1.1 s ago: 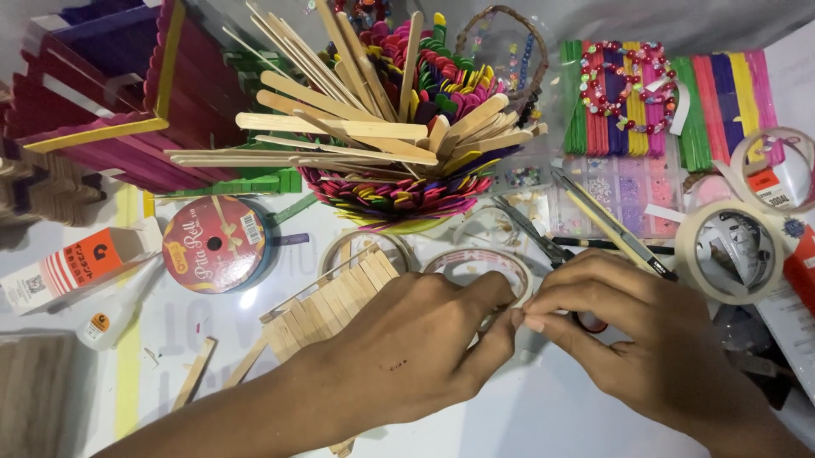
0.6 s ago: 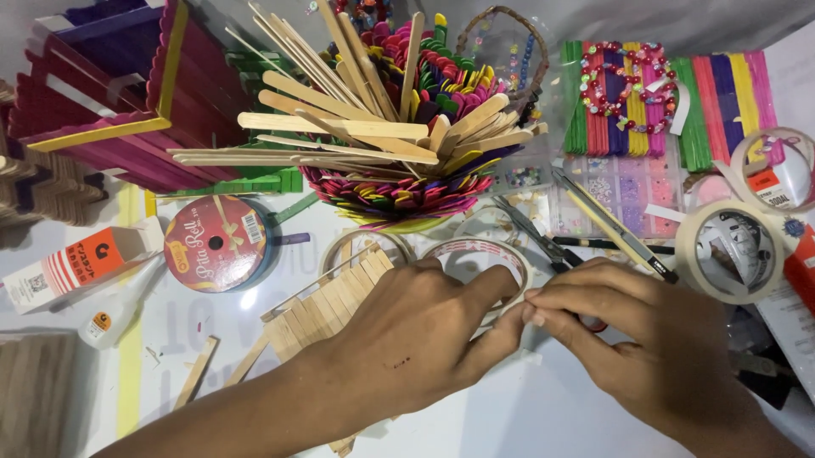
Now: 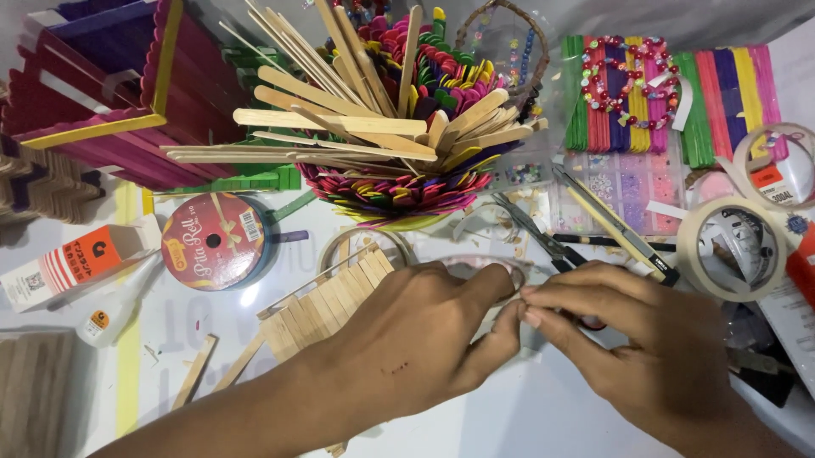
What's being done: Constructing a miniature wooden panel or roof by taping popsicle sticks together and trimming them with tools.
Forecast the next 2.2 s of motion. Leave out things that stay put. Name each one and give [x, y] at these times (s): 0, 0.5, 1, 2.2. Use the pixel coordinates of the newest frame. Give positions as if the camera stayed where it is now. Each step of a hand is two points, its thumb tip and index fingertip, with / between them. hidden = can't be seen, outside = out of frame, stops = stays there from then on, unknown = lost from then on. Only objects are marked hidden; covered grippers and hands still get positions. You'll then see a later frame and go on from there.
thin white tape roll: [476, 293] [482, 271] [491, 273] [488, 282]
left hand: [518, 313]/[495, 303] [527, 315]/[496, 319] [527, 313]/[495, 330] [424, 414]/[464, 328]
right hand: [532, 311]/[529, 293] [537, 310]/[540, 307] [547, 322]/[559, 314] [558, 336]/[540, 329]

